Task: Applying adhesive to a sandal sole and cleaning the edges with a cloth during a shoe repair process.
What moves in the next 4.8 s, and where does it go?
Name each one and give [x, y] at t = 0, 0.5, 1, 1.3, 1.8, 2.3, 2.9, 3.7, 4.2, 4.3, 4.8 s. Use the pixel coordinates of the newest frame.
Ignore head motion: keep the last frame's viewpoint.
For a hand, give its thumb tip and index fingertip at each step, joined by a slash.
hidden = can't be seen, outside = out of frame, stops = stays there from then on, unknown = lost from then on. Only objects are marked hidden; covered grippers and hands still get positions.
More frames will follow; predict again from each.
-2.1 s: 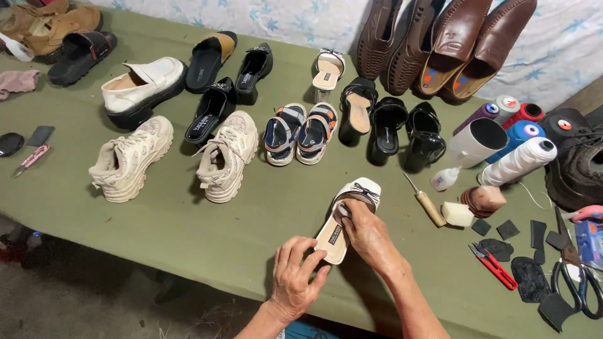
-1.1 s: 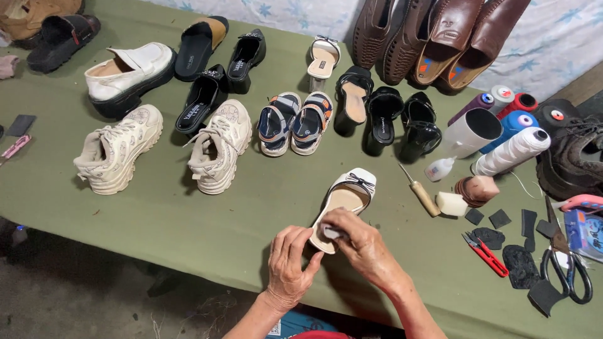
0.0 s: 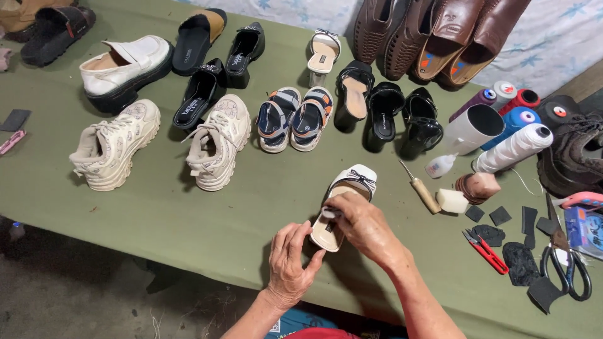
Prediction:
mauve cleaning cloth: [331, 212] [347, 221] [350, 242] [326, 251] [388, 220] [338, 193] [368, 184] [340, 198] [366, 196] [363, 202] [391, 212]
left hand: [321, 245]/[306, 224] [320, 247]/[322, 231] [320, 245]/[316, 225] [315, 248]/[318, 227] [331, 254]/[330, 228] [333, 252]/[334, 232] [333, 251]/[333, 231] [333, 250]/[334, 231] [334, 251]/[335, 232] [332, 252]/[335, 231] [333, 241]/[332, 225]
right hand: [341, 217]/[327, 205] [345, 226]/[339, 215] [363, 247]/[346, 235] [346, 254]/[326, 244] [387, 225]/[382, 212] [340, 204]/[341, 198] [373, 176]/[361, 172] [344, 200]/[335, 191] [368, 193]/[364, 180] [362, 204]/[358, 192] [396, 212]/[394, 198]

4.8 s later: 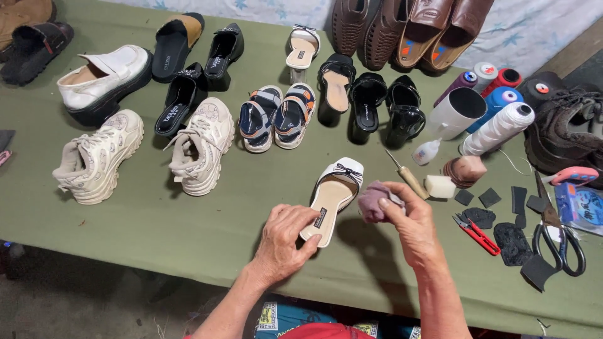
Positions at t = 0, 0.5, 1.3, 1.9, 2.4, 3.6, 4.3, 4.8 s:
white heeled sandal with black bow: [334, 199] [333, 197] [329, 193] [334, 204] [339, 221] [329, 223] [337, 224] [335, 224]
mauve cleaning cloth: [376, 202] [407, 206] [404, 207] [420, 204] [384, 200] [424, 197] [395, 203] [389, 200]
left hand: [319, 234]/[318, 218] [354, 207]/[351, 195] [366, 202]/[347, 192] [352, 201]/[335, 205] [362, 241]/[356, 221] [348, 248]/[343, 212] [354, 253]/[353, 213] [351, 250]/[351, 219]
right hand: [380, 201]/[379, 187] [416, 200]/[417, 186] [415, 206]/[416, 190] [422, 208]/[420, 189] [385, 207]/[380, 186] [432, 203]/[433, 179] [391, 215]/[405, 199] [388, 212]/[402, 191]

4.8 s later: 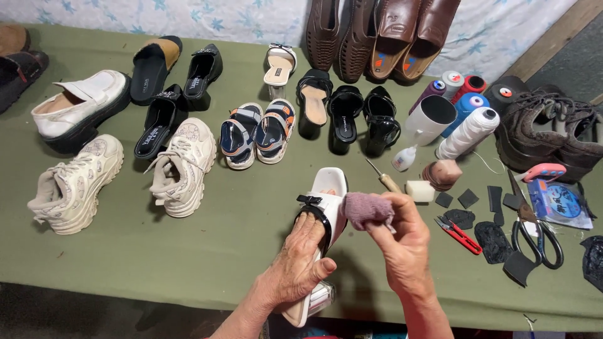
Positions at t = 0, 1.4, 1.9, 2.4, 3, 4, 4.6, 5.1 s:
white heeled sandal with black bow: [317, 238] [305, 217] [296, 210] [283, 205] [308, 204] stops
mauve cleaning cloth: [367, 210] [360, 228] [352, 238] [370, 250] [385, 238] [365, 244] [369, 224] [302, 233]
left hand: [331, 264]/[333, 231] [310, 238]/[318, 192] [299, 241]/[295, 171] [308, 204]/[296, 202] [339, 194]/[319, 189] [330, 211]/[321, 200] [346, 243]/[343, 215] [296, 242]/[294, 222]
right hand: [367, 223]/[379, 201] [363, 236]/[363, 218] [357, 247]/[358, 228] [374, 259]/[370, 243] [389, 246]/[387, 232] [369, 252]/[364, 238] [370, 234]/[375, 217] [336, 241]/[327, 224]

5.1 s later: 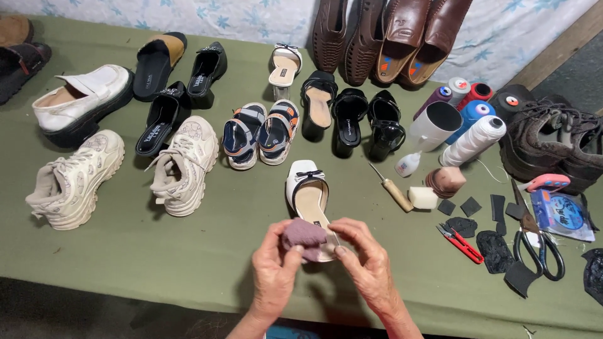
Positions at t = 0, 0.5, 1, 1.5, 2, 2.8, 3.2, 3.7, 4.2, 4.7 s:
mauve cleaning cloth: [303, 237] [268, 188] [283, 181] [288, 192] [290, 217] [300, 234] [312, 241] [337, 248] [355, 237] [357, 238]
left hand: [298, 247]/[296, 227] [264, 200]/[266, 184] [280, 194]/[283, 181] [285, 202]/[287, 189] [289, 226]/[291, 211] [293, 243]/[302, 231] [302, 254]/[312, 240] [335, 253]/[334, 241] [305, 224]/[318, 214] [296, 228]/[310, 220]
right hand: [338, 248]/[329, 229] [305, 215]/[296, 202] [308, 217]/[297, 208] [309, 217]/[297, 209] [318, 217]/[302, 208] [328, 264]/[325, 249] [333, 259]/[324, 249] [340, 264]/[349, 229] [360, 252]/[360, 222] [375, 257]/[352, 228]

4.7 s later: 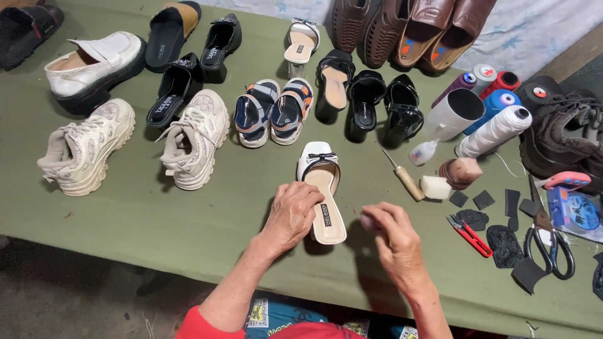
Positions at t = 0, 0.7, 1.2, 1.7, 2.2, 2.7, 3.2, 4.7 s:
white heeled sandal with black bow: [320, 190] [325, 189] [324, 188] [323, 191] [290, 163] [219, 151] [232, 169] [345, 190]
mauve cleaning cloth: [369, 221] [394, 232] [394, 208] [398, 218] [374, 194] [382, 192] [321, 162] [347, 176]
left hand: [307, 208]/[321, 201] [334, 245]/[332, 212] [350, 231]/[329, 214] [321, 159]/[322, 152] [273, 129]/[277, 124] [175, 116]/[201, 93] [194, 129]/[213, 127] [333, 177]/[327, 164]
right hand: [386, 240]/[365, 211] [399, 240]/[396, 218] [400, 219]/[397, 196] [403, 230]/[403, 205] [378, 203]/[381, 186] [386, 197]/[384, 183] [322, 163]/[324, 168] [353, 190]/[355, 173]

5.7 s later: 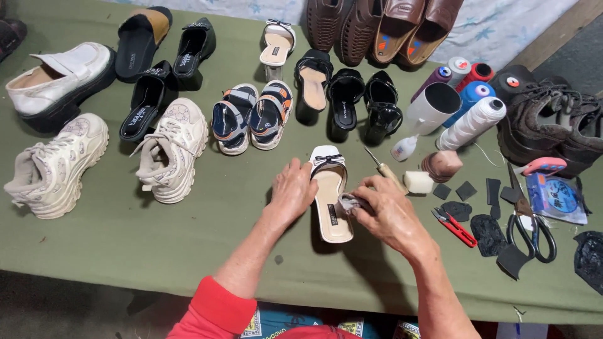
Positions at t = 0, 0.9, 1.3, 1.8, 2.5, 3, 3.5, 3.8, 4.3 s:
mauve cleaning cloth: [351, 202] [381, 243] [339, 279] [333, 257] [402, 239] [396, 234] [406, 241] [433, 231] [430, 210]
left hand: [312, 183]/[307, 174] [334, 196]/[331, 198] [343, 211]/[345, 206] [338, 213]/[343, 206] [339, 204]/[344, 197] [325, 163]/[328, 169] [322, 163]/[332, 168] [339, 181]/[354, 163] [367, 207]/[354, 212]
right hand: [355, 211]/[354, 202] [381, 252]/[377, 238] [345, 272]/[340, 270] [343, 249]/[346, 253] [409, 243]/[404, 227] [400, 236]/[397, 226] [409, 244]/[404, 226] [429, 237]/[439, 218] [418, 211]/[435, 191]

